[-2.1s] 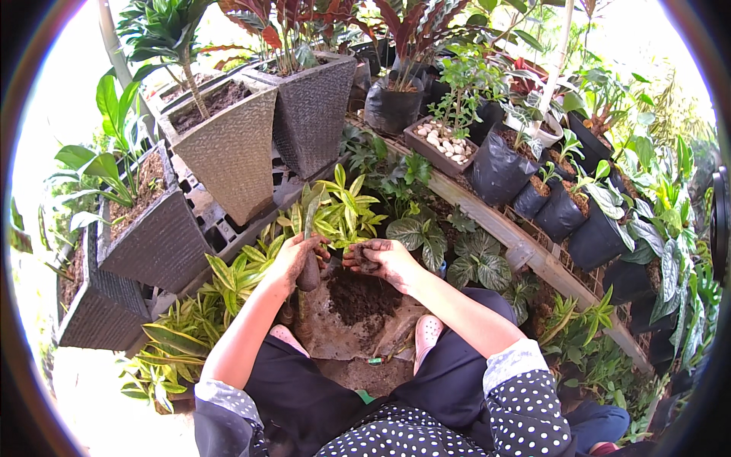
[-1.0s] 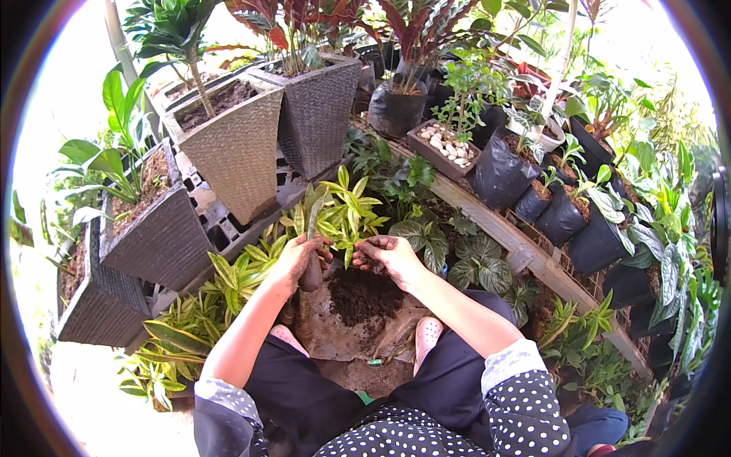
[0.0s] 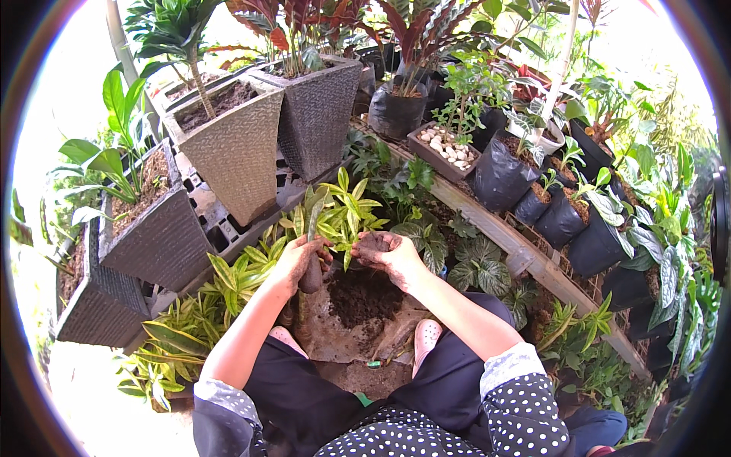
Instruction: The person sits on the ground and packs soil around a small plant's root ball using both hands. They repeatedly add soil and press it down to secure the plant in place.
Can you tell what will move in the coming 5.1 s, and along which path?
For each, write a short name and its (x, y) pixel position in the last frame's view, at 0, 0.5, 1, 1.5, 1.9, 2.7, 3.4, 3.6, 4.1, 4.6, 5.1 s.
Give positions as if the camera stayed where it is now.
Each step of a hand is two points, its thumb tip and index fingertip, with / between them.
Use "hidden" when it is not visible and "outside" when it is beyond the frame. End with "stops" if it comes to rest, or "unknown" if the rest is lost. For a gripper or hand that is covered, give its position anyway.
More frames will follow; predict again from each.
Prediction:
long-leafed plant with soil root ball: (311, 268) (314, 264) (329, 252) (340, 279) (347, 298) (346, 294) (345, 287) (335, 282) (339, 282) (342, 284) (353, 289)
clump of dark soil: (372, 244) (375, 243) (389, 227) (394, 257) (368, 283) hidden hidden hidden hidden hidden hidden
left hand: (322, 239)/(328, 244) (314, 228)/(331, 238) (314, 221)/(341, 213) (318, 251)/(341, 233) (328, 270)/(352, 256) (324, 269)/(353, 258) (330, 264)/(351, 253) (322, 265)/(341, 251) (328, 264)/(345, 250) (321, 260)/(349, 253) (318, 261)/(360, 245)
right hand: (363, 250)/(361, 234) (361, 252)/(361, 235) (377, 229)/(377, 214) (396, 251)/(388, 241) (369, 288)/(365, 263) (357, 308)/(357, 269) (355, 302)/(359, 263) (353, 305)/(358, 266) (347, 305)/(350, 269) (343, 308)/(350, 267) (343, 310)/(353, 272)

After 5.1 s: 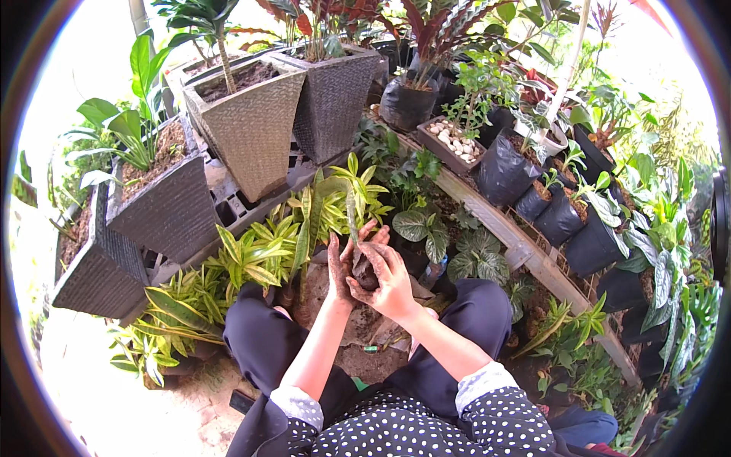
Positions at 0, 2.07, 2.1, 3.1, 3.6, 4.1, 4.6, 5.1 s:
long-leafed plant with soil root ball: (361, 263) (348, 249) (346, 249) (352, 247) (352, 260) (359, 262) (365, 260) (359, 243)
left hand: (329, 235)/(370, 223) (337, 249)/(358, 237) (337, 248)/(359, 235) (343, 241)/(366, 237) (340, 245)/(358, 233) (357, 242)/(375, 234) (353, 244)/(371, 235) (348, 248)/(365, 235)
right hand: (350, 283)/(363, 245) (353, 275)/(349, 257) (354, 274)/(351, 256) (355, 277)/(352, 258) (350, 275)/(355, 250) (348, 279)/(357, 256) (364, 263)/(365, 258) (349, 279)/(348, 258)

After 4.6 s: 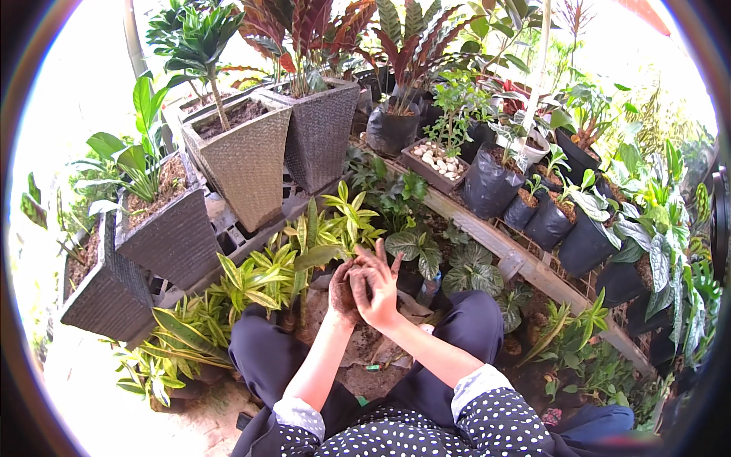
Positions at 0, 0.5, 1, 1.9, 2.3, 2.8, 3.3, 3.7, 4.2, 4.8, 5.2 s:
long-leafed plant with soil root ball: (356, 278) (350, 263) (360, 274) (366, 310) (364, 321) (366, 320) (368, 321) (358, 313) (358, 317) (367, 313) (367, 313)
left hand: (345, 264)/(361, 254) (341, 269)/(356, 255) (345, 259)/(365, 252) (324, 289)/(339, 270) (335, 296)/(373, 291) (350, 292)/(376, 292) (369, 300)/(376, 289) (346, 291)/(359, 305) (333, 295)/(357, 302) (339, 297)/(367, 300) (340, 297)/(367, 301)
right hand: (354, 280)/(355, 275) (342, 295)/(340, 277) (366, 277)/(368, 255) (381, 281)/(357, 285) (381, 292)/(373, 276) (391, 295)/(388, 282) (392, 307)/(392, 289) (367, 314)/(366, 293) (367, 317)/(377, 290) (365, 329)/(364, 313) (365, 327)/(366, 315)

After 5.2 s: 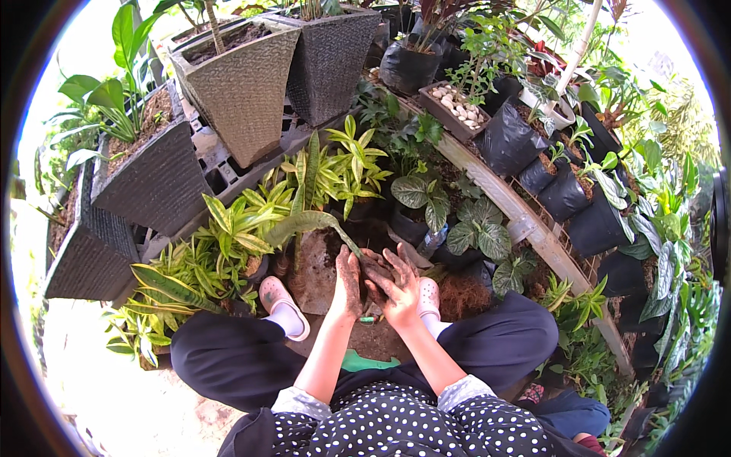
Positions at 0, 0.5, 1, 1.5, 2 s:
left hand: (340, 247)/(370, 253) (339, 245)/(367, 254) (345, 241)/(354, 252) (355, 251)/(366, 229) (325, 249)/(340, 233)
right hand: (367, 284)/(369, 270) (364, 283)/(372, 265) (357, 298)/(364, 276) (364, 292)/(386, 260) (371, 259)/(364, 257)

